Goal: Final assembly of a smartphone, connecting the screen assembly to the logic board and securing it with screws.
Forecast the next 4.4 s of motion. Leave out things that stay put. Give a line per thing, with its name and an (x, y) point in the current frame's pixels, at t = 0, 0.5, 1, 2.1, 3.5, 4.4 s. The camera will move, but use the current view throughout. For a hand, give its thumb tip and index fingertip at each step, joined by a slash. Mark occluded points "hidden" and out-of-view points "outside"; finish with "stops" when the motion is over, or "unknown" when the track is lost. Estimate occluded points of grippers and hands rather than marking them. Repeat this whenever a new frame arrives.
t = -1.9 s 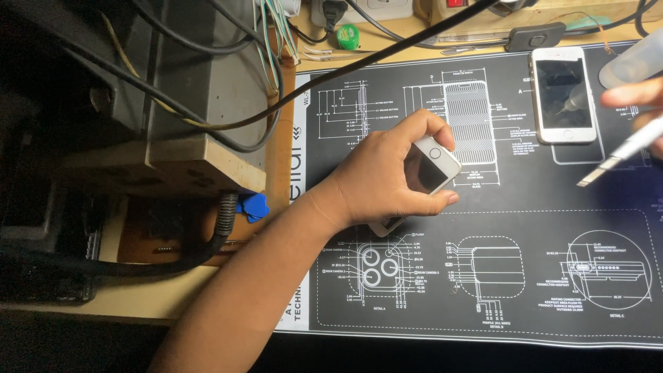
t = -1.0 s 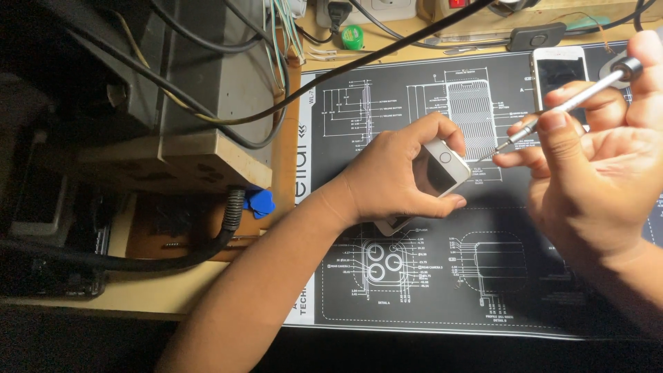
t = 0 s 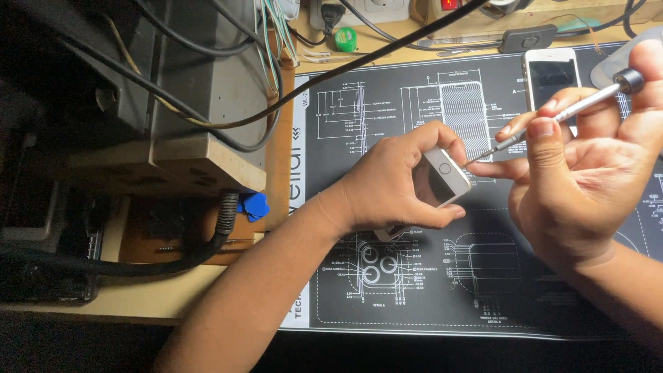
right hand: (538, 115)/(645, 54) (539, 114)/(644, 55) (535, 115)/(643, 57) (543, 119)/(636, 46) (536, 125)/(632, 45) (516, 134)/(641, 57)

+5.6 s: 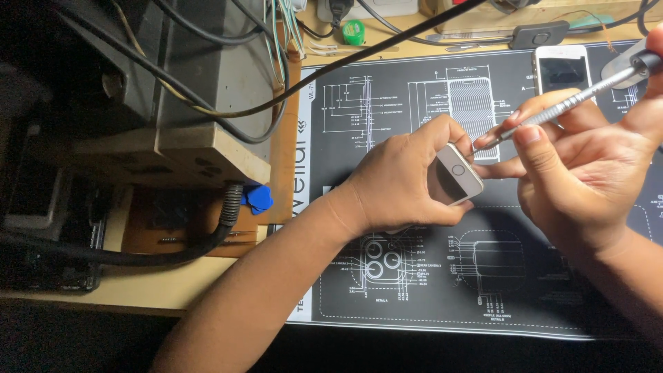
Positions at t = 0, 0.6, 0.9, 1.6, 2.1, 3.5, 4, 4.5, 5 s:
white smartphone with a sticker: (441, 186) (441, 183) (442, 185) (441, 184) (443, 188) (442, 187) (444, 187) (445, 187) (430, 161)
silver precision screwdriver: (565, 106) (560, 93) (555, 93) (561, 96) (559, 100) (560, 99) (565, 101) (521, 151) (522, 142)
left hand: (464, 209)/(458, 158) (462, 205)/(460, 155) (461, 207)/(460, 158) (462, 207)/(460, 157) (464, 210)/(462, 159) (464, 210)/(462, 159) (470, 217)/(465, 158) (463, 217)/(462, 79) (416, 153)/(411, 95)
right hand: (520, 126)/(643, 50) (533, 111)/(640, 22) (533, 110)/(627, 22) (531, 111)/(641, 22) (523, 104)/(640, 20) (530, 106)/(641, 28) (537, 115)/(605, 58) (481, 166)/(501, 174) (481, 165)/(507, 160)

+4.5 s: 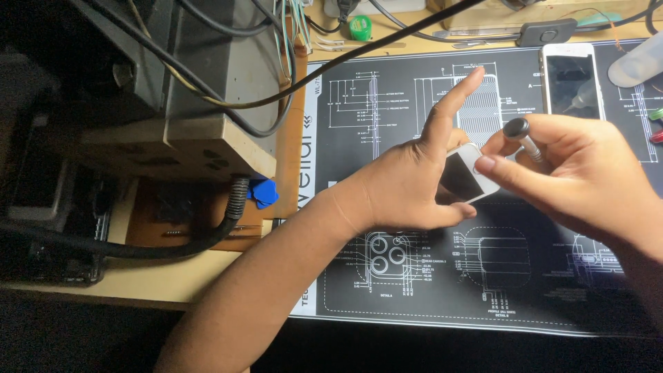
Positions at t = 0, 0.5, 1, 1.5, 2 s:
white smartphone with a sticker: (452, 181) (436, 155) (423, 140) (416, 138) (412, 142)
silver precision screwdriver: (528, 145) (529, 137) (500, 156) (463, 161) (456, 173)
left hand: (469, 211)/(472, 72) (424, 147)/(418, 89) (390, 108)/(405, 90) (404, 94)/(411, 84) (397, 102)/(410, 91)
right hand: (488, 160)/(508, 168) (488, 160)/(513, 155) (460, 176)/(481, 167) (430, 193)/(449, 168) (425, 197)/(440, 159)

